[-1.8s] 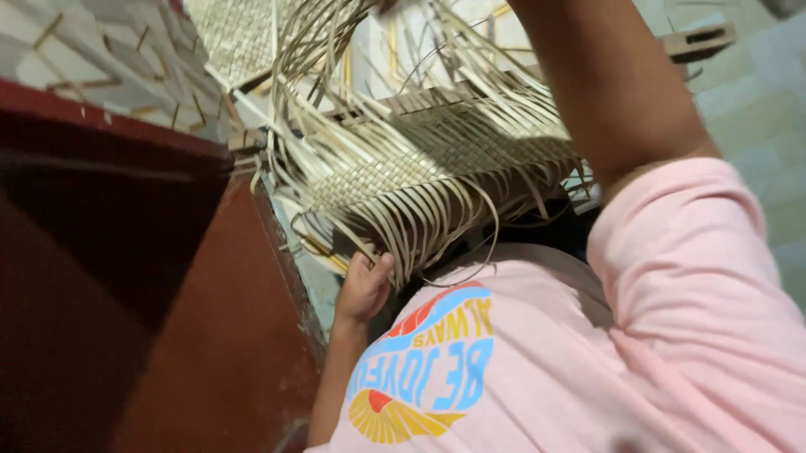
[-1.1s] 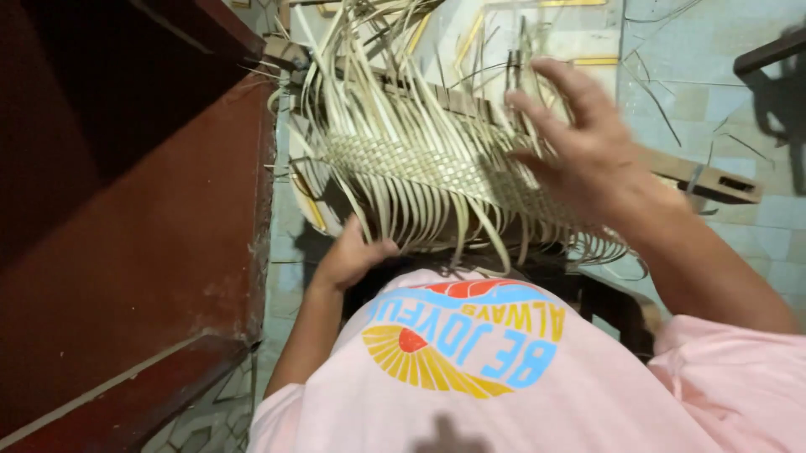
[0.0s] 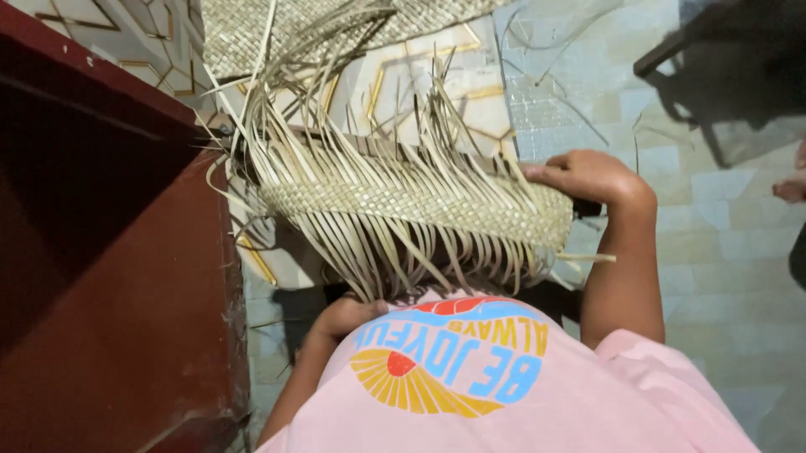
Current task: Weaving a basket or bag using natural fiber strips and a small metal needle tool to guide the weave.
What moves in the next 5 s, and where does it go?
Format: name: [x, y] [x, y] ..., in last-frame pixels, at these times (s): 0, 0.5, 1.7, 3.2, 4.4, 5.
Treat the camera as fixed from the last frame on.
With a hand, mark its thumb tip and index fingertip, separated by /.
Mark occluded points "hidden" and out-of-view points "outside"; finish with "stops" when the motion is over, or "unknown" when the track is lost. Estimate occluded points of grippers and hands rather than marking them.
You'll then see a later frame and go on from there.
woven fiber piece on wooden clamp frame: [418, 205] [415, 215] [451, 159] [447, 112] [458, 129] [466, 127]
left hand: [399, 306]/[381, 313] [436, 332]/[430, 310] [242, 271]/[242, 234] [297, 208]/[293, 189] [294, 209]/[296, 199] [297, 207]/[296, 195]
right hand: [519, 167]/[546, 187] [519, 177]/[541, 181] [551, 193]/[561, 218] [546, 183]/[554, 206] [550, 193]/[553, 194] [552, 193]/[556, 194]

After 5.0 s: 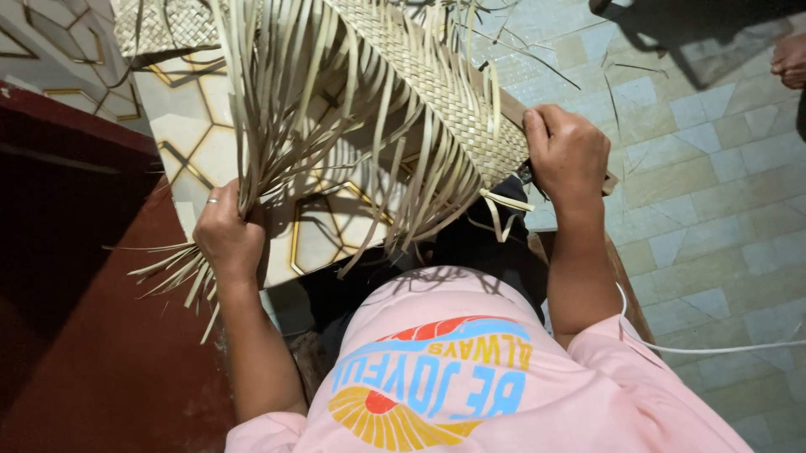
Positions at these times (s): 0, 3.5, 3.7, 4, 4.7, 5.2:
woven fiber piece on wooden clamp frame: [416, 60] [396, 65] [403, 65] [359, 70] [328, 143] [342, 130]
metal needle tool with wooden handle: hidden hidden [465, 73] [436, 90] [439, 167] [514, 150]
left hand: [250, 197]/[245, 183] [248, 206]/[242, 191] [249, 205]/[244, 191] [223, 266]/[213, 225] [239, 343]/[235, 302] [178, 105]/[198, 103]

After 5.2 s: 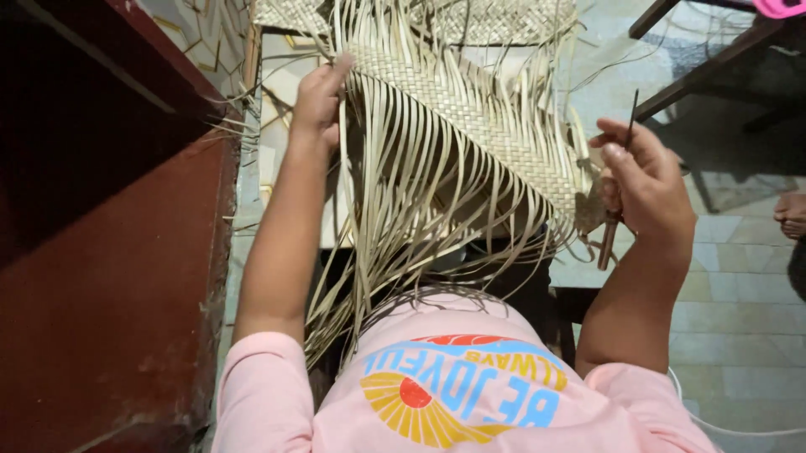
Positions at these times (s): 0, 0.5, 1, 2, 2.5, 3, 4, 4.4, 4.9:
woven fiber piece on wooden clamp frame: [466, 123] [456, 152] [456, 164] [466, 167] [461, 164] [461, 170] [458, 170] [460, 171] [465, 171]
metal needle tool with wooden handle: [618, 182] [614, 115] [498, 113] [295, 111] [305, 77] [315, 91] [299, 120] [299, 117] [306, 119]
left hand: [343, 55]/[338, 63] [353, 141]/[327, 130] [340, 155]/[327, 150] [294, 151]/[300, 153] [303, 165]/[297, 161] [303, 172]/[293, 181] [303, 170]/[295, 177] [302, 170]/[294, 178] [309, 165]/[304, 158]
right hand: [609, 146]/[597, 124] [601, 106]/[601, 89] [358, 128]/[330, 125] [300, 123]/[305, 123] [291, 110]/[304, 109] [315, 114]/[322, 115] [298, 141]/[313, 143] [309, 139]/[322, 135] [311, 140]/[324, 134]

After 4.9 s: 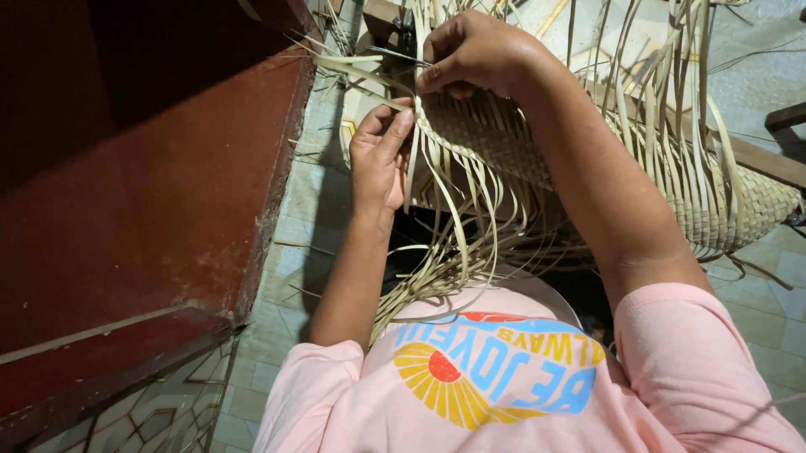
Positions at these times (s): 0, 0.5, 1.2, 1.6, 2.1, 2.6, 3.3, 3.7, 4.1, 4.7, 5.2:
metal needle tool with wooden handle: [418, 62] [413, 48] [411, 66] [424, 36] [418, 48] [411, 61] [416, 51] [413, 63] [410, 76] stops
left hand: [407, 115]/[403, 106] [404, 116]/[396, 116] [409, 118]/[400, 114] [414, 123]/[401, 120] [413, 125]/[402, 124] [404, 123]/[393, 121] [410, 118]/[405, 108] [409, 118]/[407, 107] [414, 123]/[405, 108] [402, 122]/[397, 107] [407, 121]/[398, 110]
right hand: [416, 87]/[434, 83] [413, 83]/[424, 77] [403, 88]/[418, 90] [416, 54]/[428, 57] [437, 9]/[451, 6] [424, 99]/[432, 102] [418, 84]/[433, 72] unknown

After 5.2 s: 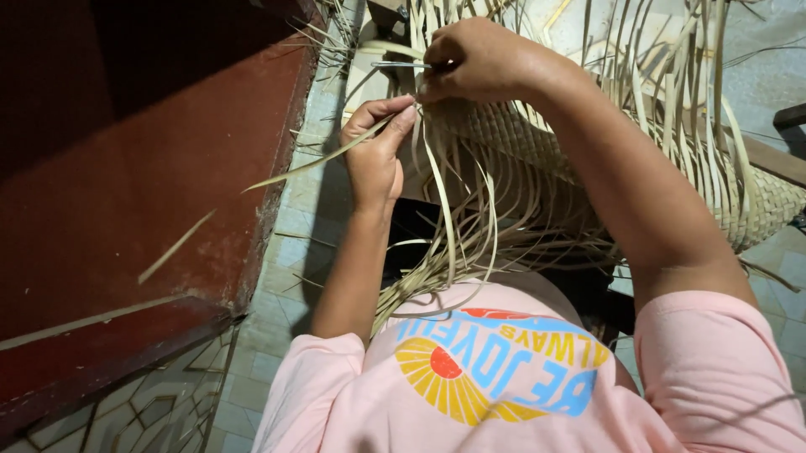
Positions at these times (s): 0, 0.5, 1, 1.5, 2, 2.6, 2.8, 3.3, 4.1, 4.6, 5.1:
metal needle tool with wooden handle: [422, 65] [423, 53] [426, 39] [408, 23] [443, 26] [406, 18] [406, 16] [407, 15] [416, 70] [404, 65] [421, 60]
left hand: [413, 112]/[404, 101] [391, 117]/[397, 123] [417, 116]/[406, 96] [413, 112]/[397, 95] [414, 110]/[405, 95] [420, 110]/[398, 96] [420, 112]/[393, 99] [419, 110]/[406, 100] [411, 114]/[404, 106] [417, 124]/[398, 105] [408, 111]/[392, 111]
right hand: [421, 95]/[429, 78] [421, 79]/[428, 71] [432, 60]/[427, 57] [422, 38]/[421, 36] [442, 56]/[437, 49] [424, 38]/[419, 33] [420, 39]/[417, 32] [409, 41]/[411, 29] [406, 94]/[402, 83] [403, 95]/[396, 82] [416, 89]/[407, 87]

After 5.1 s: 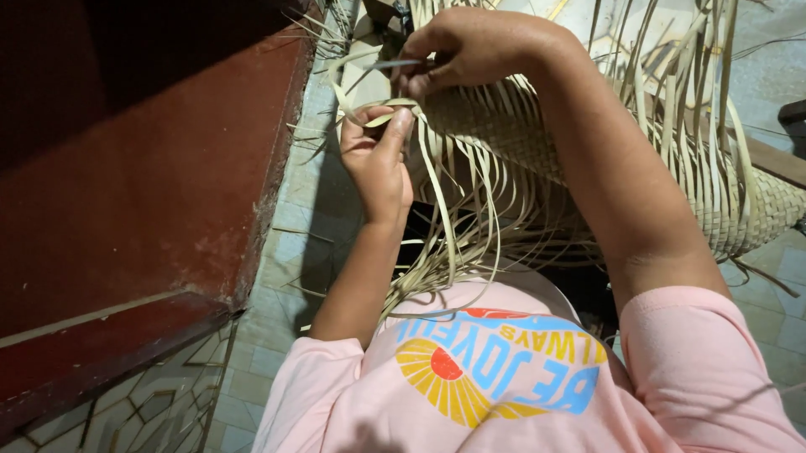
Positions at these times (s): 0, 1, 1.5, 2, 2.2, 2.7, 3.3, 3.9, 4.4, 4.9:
metal needle tool with wooden handle: [416, 62] [404, 81] [411, 75] [408, 77] [407, 80] [408, 85] [405, 85] [406, 92] [407, 105] [409, 105]
left hand: [403, 114]/[386, 114] [388, 111]/[384, 110] [373, 115]/[374, 115] [399, 109]/[397, 108] [382, 108]/[373, 112] [358, 105]/[362, 116] [404, 133]/[404, 123] [403, 132]/[400, 130] [406, 136]/[402, 136] [362, 142]/[358, 140]
right hand: [410, 92]/[401, 90] [415, 109]/[412, 102] [417, 108]/[417, 106] [414, 111]/[410, 101] [415, 113]/[430, 103] [418, 113]/[415, 106] [413, 114]/[421, 118] [412, 118]/[427, 118] [417, 123]/[433, 126] [419, 126]/[422, 126]

